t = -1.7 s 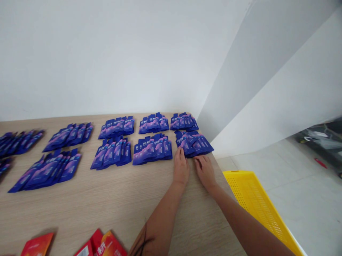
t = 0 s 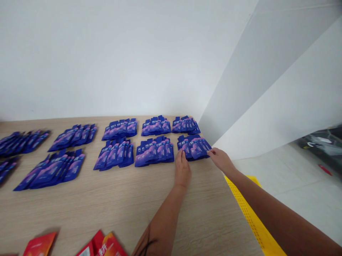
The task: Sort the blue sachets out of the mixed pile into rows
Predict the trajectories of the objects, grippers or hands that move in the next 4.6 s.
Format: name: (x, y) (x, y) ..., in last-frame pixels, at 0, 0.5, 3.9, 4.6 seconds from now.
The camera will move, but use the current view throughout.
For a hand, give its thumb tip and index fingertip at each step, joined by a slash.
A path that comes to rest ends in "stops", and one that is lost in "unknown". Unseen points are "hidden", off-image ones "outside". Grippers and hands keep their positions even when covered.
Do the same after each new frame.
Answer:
right hand: (208, 151)/(209, 156) (209, 186)/(209, 187) unknown

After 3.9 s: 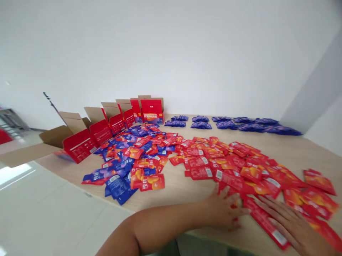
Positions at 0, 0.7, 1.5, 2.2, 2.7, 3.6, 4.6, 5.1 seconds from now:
pile of red sachets: (246, 174) (238, 172) (213, 169) (224, 179) (223, 182) (223, 179) (231, 178) (231, 178)
left hand: (245, 229)/(250, 213) (207, 173)/(209, 165) (197, 148)/(195, 144) (198, 161)/(201, 155) (231, 218)/(243, 203) (145, 154)/(143, 147) (194, 174)/(197, 176) (126, 180)/(113, 172)
right hand: (274, 223)/(258, 208) (251, 180)/(247, 179) (205, 146)/(208, 143) (241, 150)/(242, 147) (245, 162)/(244, 158) (234, 184)/(229, 174) (201, 171)/(194, 170) unknown

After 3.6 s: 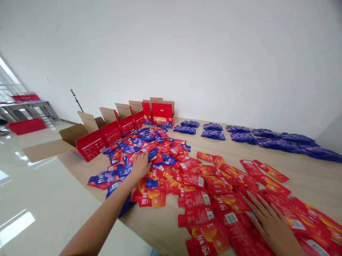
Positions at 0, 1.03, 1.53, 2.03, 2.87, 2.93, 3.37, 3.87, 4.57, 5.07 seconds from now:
pile of red sachets: (235, 203) (245, 205) stops
bunch of blue sachets: hidden (211, 203) (211, 209) (211, 213) (207, 215) (208, 216) (209, 213) (217, 212) (220, 209) (235, 200)
blue sachet: hidden hidden hidden (145, 175) (160, 179) (160, 177) (167, 177) (166, 175) hidden hidden
left hand: (149, 162)/(148, 153) (200, 201)/(203, 203) (128, 187)/(118, 176) (145, 179)/(133, 170) (161, 186)/(151, 178) (161, 185)/(152, 175) (163, 183)/(168, 171) (161, 174)/(169, 166) (217, 178)/(220, 179) (163, 182)/(172, 177)
right hand: (248, 215)/(243, 199) (209, 197)/(201, 191) unknown

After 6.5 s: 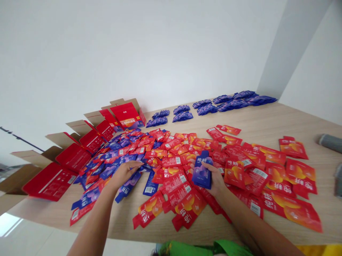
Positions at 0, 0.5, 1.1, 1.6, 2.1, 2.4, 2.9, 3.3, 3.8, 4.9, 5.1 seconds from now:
blue sachet: (142, 166) (177, 162) hidden hidden hidden hidden hidden hidden hidden hidden hidden
blue sachet: hidden hidden (141, 186) (145, 176) (159, 163) (199, 162) hidden hidden hidden hidden hidden
blue sachet: hidden hidden hidden hidden hidden hidden (132, 175) (134, 168) (145, 157) (195, 169) hidden
left hand: (140, 166)/(144, 167) (176, 159)/(175, 163) (170, 168)/(171, 168) (146, 183)/(147, 177) (156, 164)/(160, 159) (197, 166)/(198, 159) (188, 167)/(192, 162) (139, 170)/(136, 166) (143, 154)/(143, 160) (198, 170)/(197, 174) (176, 168)/(174, 172)
right hand: (200, 164)/(198, 159) (199, 160)/(196, 160) (197, 166)/(201, 165) (202, 165)/(202, 159) (200, 161)/(199, 162) (202, 157)/(200, 160) (204, 163)/(203, 161) (207, 163)/(204, 157) (206, 163)/(202, 160) (204, 160)/(204, 163) (203, 162)/(203, 158)

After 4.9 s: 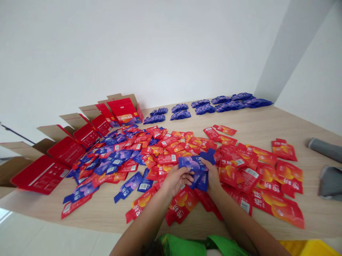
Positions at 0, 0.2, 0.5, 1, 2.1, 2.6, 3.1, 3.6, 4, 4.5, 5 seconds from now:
bunch of blue sachets: (198, 171) (195, 172) (196, 170) (194, 171) (192, 171) (192, 170) (193, 172) (194, 170) (190, 171) stops
blue sachet: (128, 187) (128, 187) (132, 184) (133, 162) hidden hidden hidden hidden hidden hidden hidden
blue sachet: (145, 182) (145, 182) (145, 182) (145, 182) (145, 182) (145, 183) (190, 175) (194, 178) hidden hidden hidden
blue sachet: hidden hidden hidden hidden hidden hidden (139, 159) (139, 159) (139, 159) (138, 158) (151, 159)
left hand: (192, 168)/(191, 172) (171, 165)/(169, 169) (136, 182)/(136, 174) (133, 159)/(128, 163) (154, 166)/(150, 166) (146, 178)/(146, 174) (180, 166)/(183, 162) (192, 169)/(195, 168) (163, 161)/(167, 157) (149, 163)/(145, 163) unknown
right hand: (199, 159)/(199, 161) (198, 160)/(198, 157) (199, 161)/(199, 153) (198, 160)/(197, 156) (200, 158)/(202, 156) (201, 159)/(203, 158) (199, 159)/(201, 159) unknown

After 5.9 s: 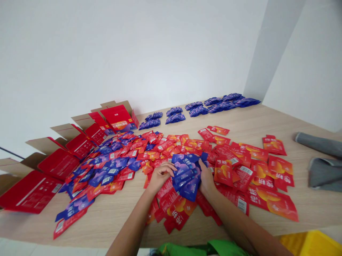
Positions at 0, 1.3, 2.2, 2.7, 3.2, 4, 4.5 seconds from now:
bunch of blue sachets: (187, 175) (174, 173) (182, 170) (181, 168) (180, 165) (184, 164) (185, 164)
left hand: (175, 171)/(174, 178) (177, 177)/(170, 161) (183, 178)/(174, 164) (182, 183)/(173, 161) unknown
right hand: (196, 158)/(196, 159) (180, 172)/(171, 161) (179, 172)/(184, 162) (179, 176)/(184, 161) (179, 171)/(182, 156) (182, 172)/(184, 160) (183, 166)/(188, 154)

